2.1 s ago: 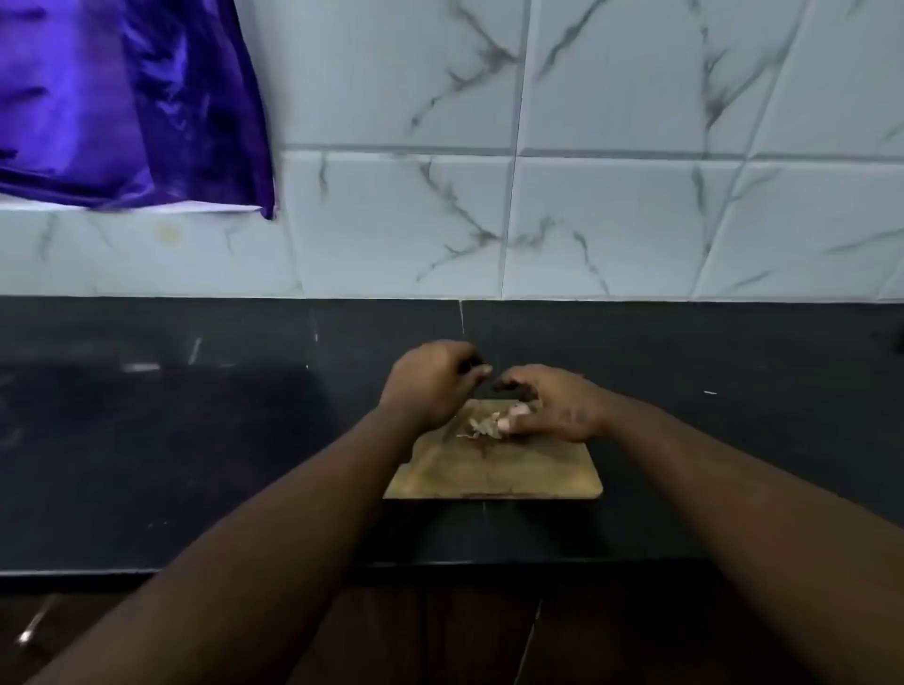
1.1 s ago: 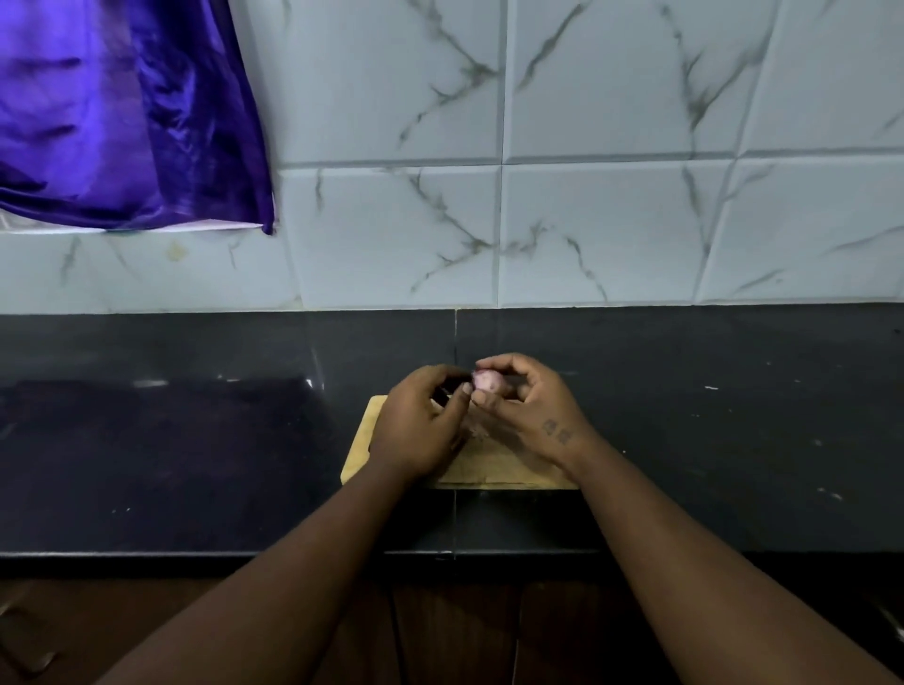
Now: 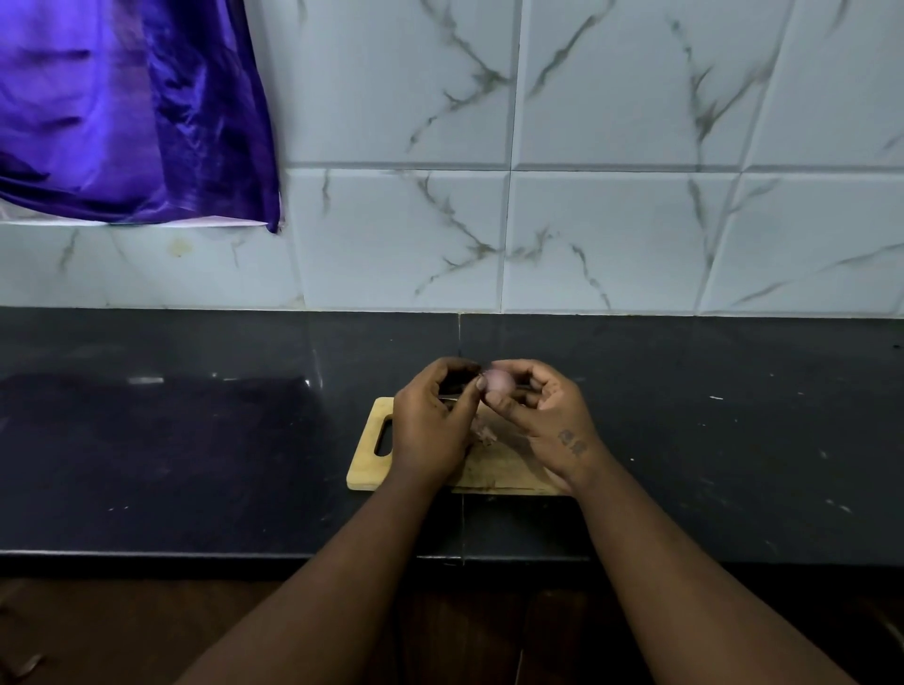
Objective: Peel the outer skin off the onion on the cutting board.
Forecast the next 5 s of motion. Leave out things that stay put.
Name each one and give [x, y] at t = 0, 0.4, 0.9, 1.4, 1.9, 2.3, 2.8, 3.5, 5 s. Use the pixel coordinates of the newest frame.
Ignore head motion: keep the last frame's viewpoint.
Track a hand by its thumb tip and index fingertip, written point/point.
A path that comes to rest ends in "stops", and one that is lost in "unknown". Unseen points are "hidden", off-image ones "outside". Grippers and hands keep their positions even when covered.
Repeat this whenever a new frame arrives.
left hand: [478, 381]/[480, 374] [475, 382]/[481, 378] [478, 366]/[471, 361] [477, 377]/[464, 330] [471, 375]/[466, 329] [485, 374]/[472, 320] [477, 373]/[475, 326] [474, 373]/[470, 336] [487, 377]/[480, 325]
right hand: [488, 400]/[496, 370] [502, 377]/[508, 364] [515, 359]/[504, 347] [497, 381]/[495, 363] [504, 371]/[490, 358] [505, 370]/[491, 363] [499, 377]/[488, 369] stops

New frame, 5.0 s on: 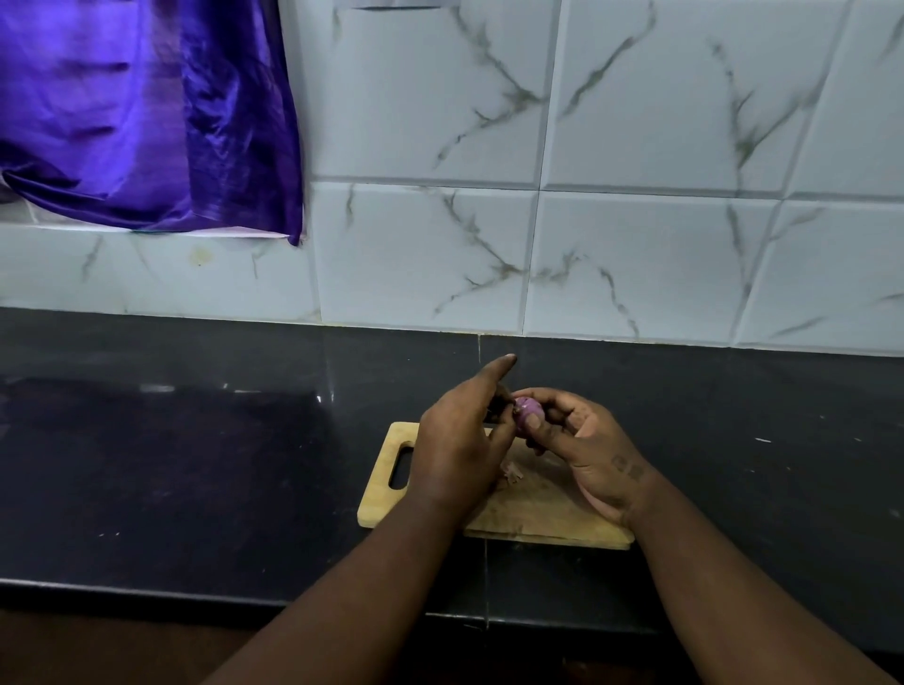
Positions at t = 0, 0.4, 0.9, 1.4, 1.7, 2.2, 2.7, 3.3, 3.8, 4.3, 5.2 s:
left hand: [516, 407]/[510, 350] [483, 398]/[492, 377] [510, 402]/[512, 397] [511, 406]/[510, 402] [503, 405]/[510, 396] [505, 405]/[509, 398] [500, 414]/[507, 403] [504, 402]/[508, 390] [505, 400]/[510, 393] [501, 403]/[507, 393] [491, 404]/[502, 399]
right hand: [526, 415]/[515, 397] [536, 410]/[521, 386] [530, 416]/[524, 384] [524, 439]/[530, 393] [524, 435]/[532, 390] [523, 437]/[531, 393] [531, 424]/[528, 381] [525, 435]/[524, 387] [528, 430]/[527, 384] [528, 430]/[521, 382] [536, 413]/[521, 374]

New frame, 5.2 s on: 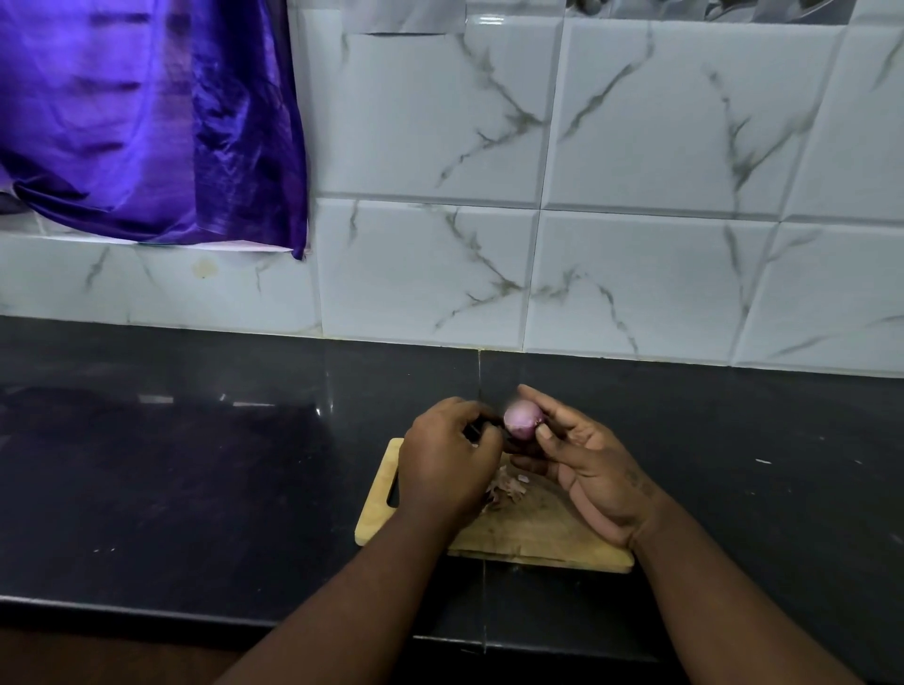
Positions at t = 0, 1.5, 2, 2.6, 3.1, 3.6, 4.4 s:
left hand: [491, 422]/[501, 417] [502, 418]/[503, 411] [516, 423]/[513, 414] [494, 419]/[497, 417] [509, 417]/[511, 406] [509, 419]/[507, 413] [483, 416]/[496, 415]
right hand: [536, 432]/[521, 392] [534, 431]/[524, 403] [529, 431]/[523, 416] [525, 443]/[519, 410] [528, 430]/[516, 402] [526, 438]/[516, 410] [534, 430]/[524, 396]

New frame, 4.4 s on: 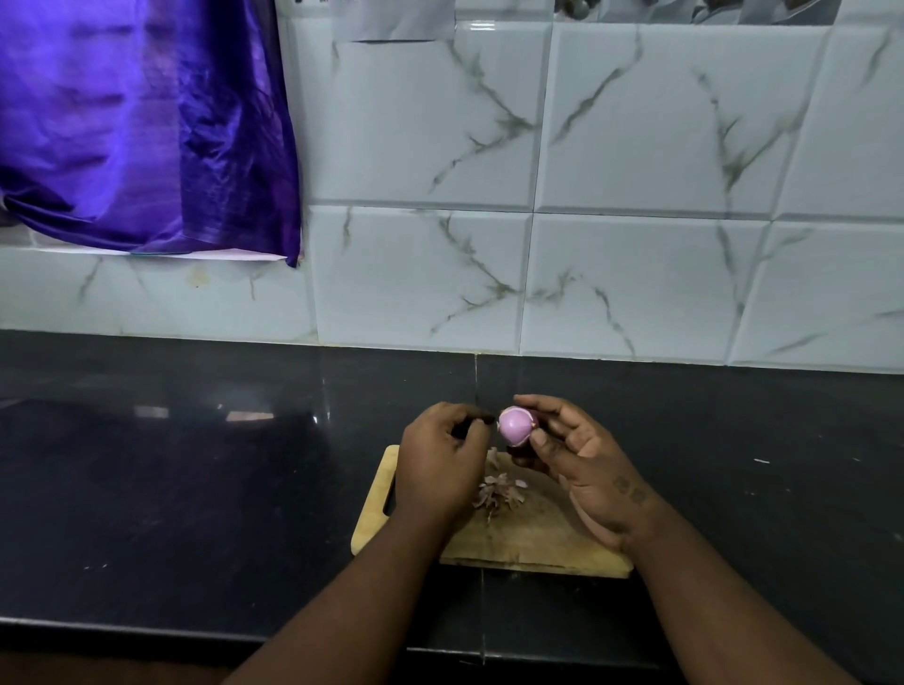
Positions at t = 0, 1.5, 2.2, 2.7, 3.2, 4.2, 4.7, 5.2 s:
left hand: [479, 422]/[491, 421] [508, 430]/[513, 417] [485, 419]/[490, 418] [503, 412]/[507, 414] [493, 414]/[497, 430] [504, 418]/[505, 403] [513, 425]/[508, 418] [469, 411]/[471, 422]

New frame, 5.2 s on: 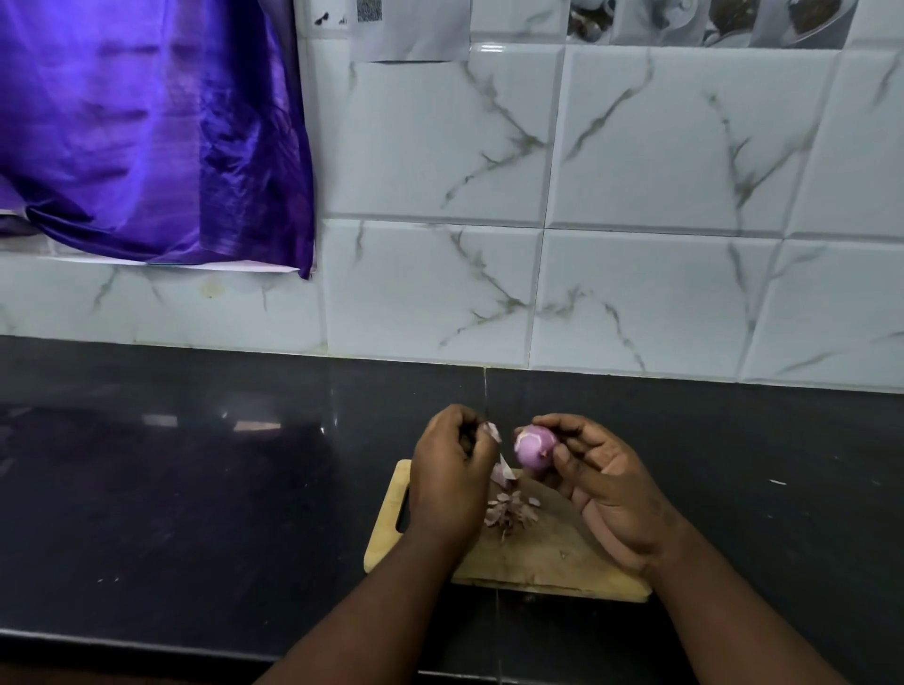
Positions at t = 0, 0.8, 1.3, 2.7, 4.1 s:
left hand: [483, 427]/[485, 439] [517, 439]/[518, 446] [499, 440]/[498, 464] [523, 449]/[527, 432] [486, 444]/[506, 432]

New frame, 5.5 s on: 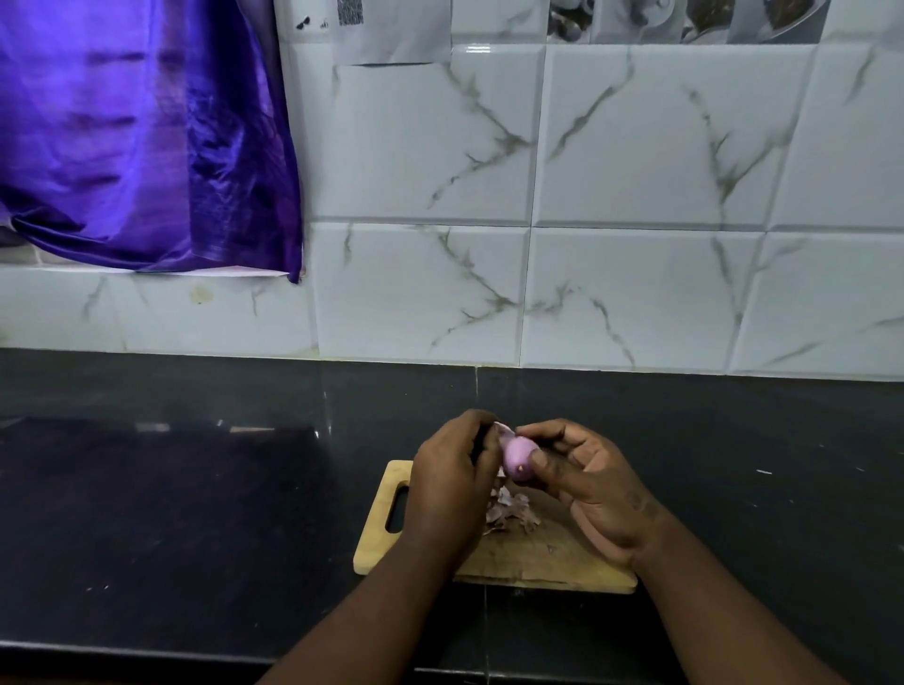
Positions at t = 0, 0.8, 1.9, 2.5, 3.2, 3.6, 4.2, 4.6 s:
small red onion: [521, 458] [521, 453] [528, 439] [529, 437] [524, 446] [529, 437] [522, 445] [534, 436]
left hand: [493, 434]/[503, 431] [499, 439]/[510, 427] [484, 438]/[489, 441] [521, 451]/[518, 413] [488, 444]/[501, 439] [485, 429]/[503, 449] [483, 443]/[493, 449] [468, 444]/[491, 422]
right hand: [531, 458]/[521, 433] [531, 452]/[527, 436] [533, 454]/[523, 419] [542, 438]/[528, 423] [536, 446]/[524, 434] [542, 439]/[530, 417] [533, 446]/[520, 427] [552, 433]/[527, 430]

